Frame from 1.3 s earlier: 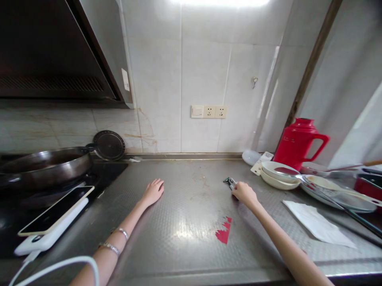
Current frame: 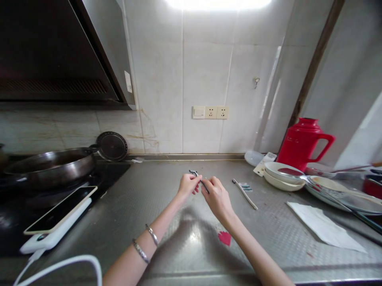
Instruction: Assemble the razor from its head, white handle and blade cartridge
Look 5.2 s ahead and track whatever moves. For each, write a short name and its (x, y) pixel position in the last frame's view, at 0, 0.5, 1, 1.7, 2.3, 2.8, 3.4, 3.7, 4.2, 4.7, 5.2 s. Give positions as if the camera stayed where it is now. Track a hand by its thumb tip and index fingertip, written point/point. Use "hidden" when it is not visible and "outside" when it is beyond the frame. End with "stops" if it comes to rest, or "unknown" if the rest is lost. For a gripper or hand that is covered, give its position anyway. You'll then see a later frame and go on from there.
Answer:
black and silver razor handle: (201, 180) (179, 189) (182, 189) (182, 188) (183, 187) (183, 186) (182, 187) stops
white toothbrush: (245, 194) (245, 194) (244, 194) (244, 193) (211, 190) (192, 192) stops
clear plastic case of blade cartridges: (246, 188) (246, 188) (246, 188) (246, 188) (246, 188) (246, 188) (246, 188) (246, 188) (246, 188) (245, 186) (235, 182)
small dark razor blade cartridge: (192, 172) (179, 177) (183, 177) stops
left hand: (201, 176)/(199, 184) (181, 184)/(179, 188) (185, 185)/(181, 187) (185, 189)/(180, 193) (184, 188)/(181, 192) (183, 188)/(181, 192) (184, 188)/(181, 192) (184, 187)/(180, 192) (173, 181)/(172, 182) (168, 180)/(167, 177) (166, 180)/(166, 179)
right hand: (203, 187)/(200, 184) (216, 181)/(216, 184) (230, 181)/(229, 177) (242, 190)/(245, 191) (210, 188)/(213, 194) (190, 189)/(193, 189) (189, 187)/(193, 190) (206, 177)/(207, 181) (252, 188)/(245, 179) (248, 190)/(242, 181) (236, 186)/(233, 175)

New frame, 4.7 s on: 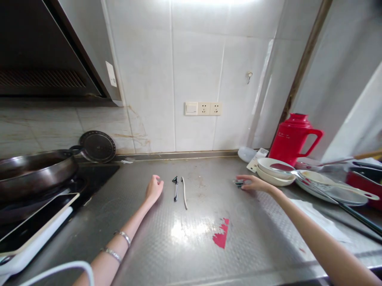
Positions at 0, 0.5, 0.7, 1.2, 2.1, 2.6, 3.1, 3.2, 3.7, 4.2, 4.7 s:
black and silver razor handle: (176, 191) (176, 191) (176, 191) (176, 191) (176, 191) (175, 190) (170, 183) stops
clear plastic case of blade cartridges: (239, 184) (229, 180) (210, 180) (193, 186) stops
small dark razor blade cartridge: (175, 179) (175, 179) (175, 179) (175, 179) (174, 179) (175, 179) (169, 172) (169, 172) (170, 174) (169, 173) (212, 169)
left hand: (160, 181)/(160, 178) (158, 182)/(158, 180) (159, 182)/(158, 180) (159, 184)/(159, 182) (176, 186)/(173, 188) (177, 188)/(175, 189) (171, 176)/(171, 181) (170, 176)/(170, 180) (170, 175)/(173, 181) (170, 173)/(170, 184) (170, 173)/(169, 184)
right hand: (242, 188)/(236, 178) (231, 184)/(227, 173) (213, 184)/(210, 171) (195, 190)/(192, 178) (202, 179)/(199, 178) (203, 180)/(199, 179) (206, 179)/(202, 179) stops

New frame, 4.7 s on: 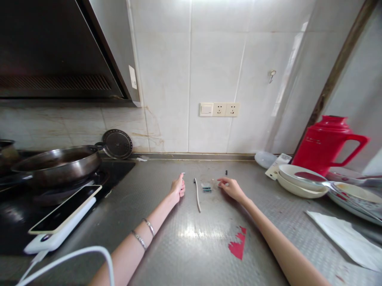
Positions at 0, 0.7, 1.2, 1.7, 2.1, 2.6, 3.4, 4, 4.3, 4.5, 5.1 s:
black and silver razor handle: (182, 180) (181, 181) (187, 179) (188, 179) (189, 179) (190, 179) stops
white toothbrush: (198, 195) (198, 195) (198, 195) (198, 194) (197, 193) (217, 168) (211, 174) stops
left hand: (183, 173)/(182, 184) (182, 173)/(185, 177) (191, 175)/(189, 176) (193, 175)/(189, 176) (193, 176)/(190, 177) (195, 178)/(192, 177) (197, 180)/(196, 179) stops
right hand: (222, 184)/(217, 182) (222, 184)/(217, 182) (201, 190)/(204, 194) (197, 195)/(201, 199) (197, 196)/(200, 200) (219, 171)/(217, 176) (218, 176)/(214, 175) stops

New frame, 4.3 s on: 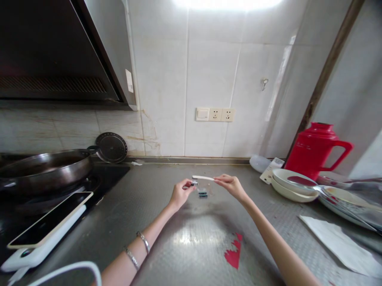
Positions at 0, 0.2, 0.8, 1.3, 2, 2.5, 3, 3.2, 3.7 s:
white toothbrush: (211, 179) (208, 180) (210, 179) (211, 178) (212, 179) (214, 180) (210, 180) (214, 179) (221, 172)
right hand: (215, 182)/(212, 180) (215, 182)/(211, 180) (216, 182)/(212, 180) (217, 181)/(213, 179) (218, 182)/(214, 179) (218, 182)/(214, 180) (216, 183)/(212, 180) (218, 181)/(214, 179) (223, 176)/(219, 172)

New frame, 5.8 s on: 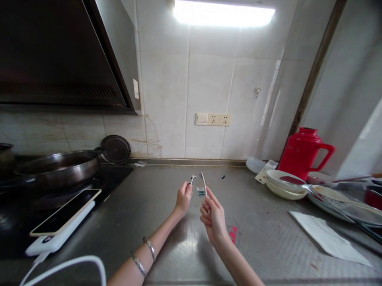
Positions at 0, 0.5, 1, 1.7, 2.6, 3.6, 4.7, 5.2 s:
white toothbrush: (206, 191) (204, 192) (201, 199) (199, 196) (216, 165) (209, 182) (209, 185) (212, 186)
right hand: (205, 199)/(205, 189) (205, 200)/(205, 190) (201, 202)/(203, 193) (197, 201)/(200, 191) (216, 169)/(211, 167) (208, 180)/(205, 186) (207, 183)/(204, 188) (210, 183)/(208, 190)

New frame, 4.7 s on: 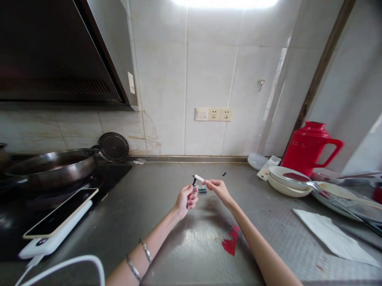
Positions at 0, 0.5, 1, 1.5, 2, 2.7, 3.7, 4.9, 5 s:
black and silver razor handle: (193, 188) (191, 186) (189, 182) (189, 186) (185, 190) (187, 191) (185, 186) (185, 182) (186, 182)
white toothbrush: (209, 183) (212, 184) (205, 183) (215, 182) (205, 187) (206, 187) (205, 188) (191, 203) (196, 195)
left hand: (194, 185)/(196, 190) (193, 184)/(195, 189) (191, 183)/(194, 184) (195, 186)/(192, 192) (194, 189)/(188, 198) (195, 188)/(187, 198) (191, 184)/(190, 189) stops
right hand: (207, 181)/(204, 187) (210, 181)/(209, 188) (205, 182)/(199, 183) (213, 178)/(218, 192) (203, 185)/(209, 194) (204, 184)/(211, 193) (202, 181)/(199, 180) (191, 190)/(191, 201) (194, 188)/(194, 199)

